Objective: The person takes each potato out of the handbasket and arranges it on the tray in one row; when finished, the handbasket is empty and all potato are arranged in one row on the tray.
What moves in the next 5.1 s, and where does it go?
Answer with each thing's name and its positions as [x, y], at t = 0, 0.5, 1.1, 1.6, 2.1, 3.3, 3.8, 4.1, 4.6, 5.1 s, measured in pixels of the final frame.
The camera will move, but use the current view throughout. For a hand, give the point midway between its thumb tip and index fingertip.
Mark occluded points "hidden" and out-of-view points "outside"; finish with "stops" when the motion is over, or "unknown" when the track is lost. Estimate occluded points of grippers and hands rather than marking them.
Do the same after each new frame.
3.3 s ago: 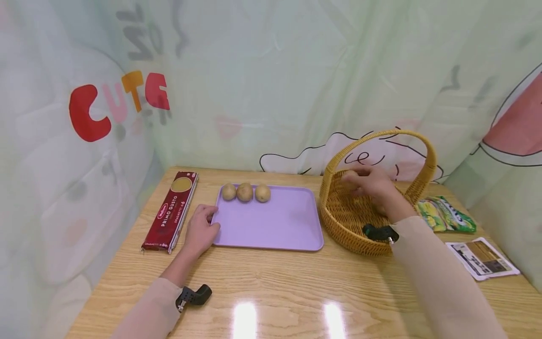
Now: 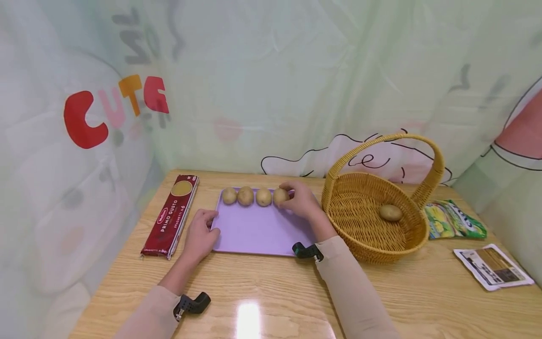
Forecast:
light brown potato: [390, 213] [390, 213] [390, 213] [390, 213] [390, 213] [392, 211] [384, 211] [383, 211] [382, 206] [371, 196]
right hand: [292, 195] [294, 196] [291, 204] [329, 213] [391, 182] [394, 203] [391, 210] [391, 210] [389, 204] [382, 195]

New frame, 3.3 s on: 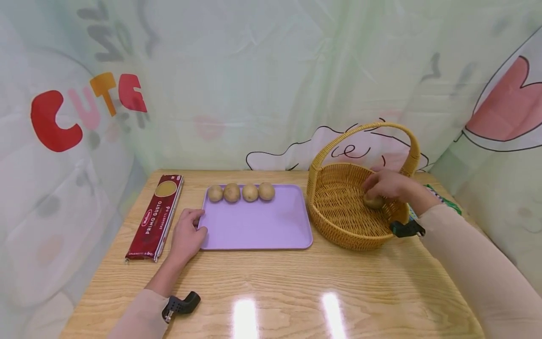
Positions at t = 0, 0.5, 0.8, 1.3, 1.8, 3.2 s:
light brown potato: [373, 200] [366, 200] [366, 200] [365, 195] [353, 185] [301, 224]
purple plastic tray: [257, 218] [257, 218] [257, 218] [257, 218] [256, 217] [245, 222]
left hand: [217, 219] [217, 218] [217, 219] [217, 219] [217, 218] [205, 220]
right hand: [376, 191] [374, 198] [374, 198] [372, 192] [364, 184] [315, 219]

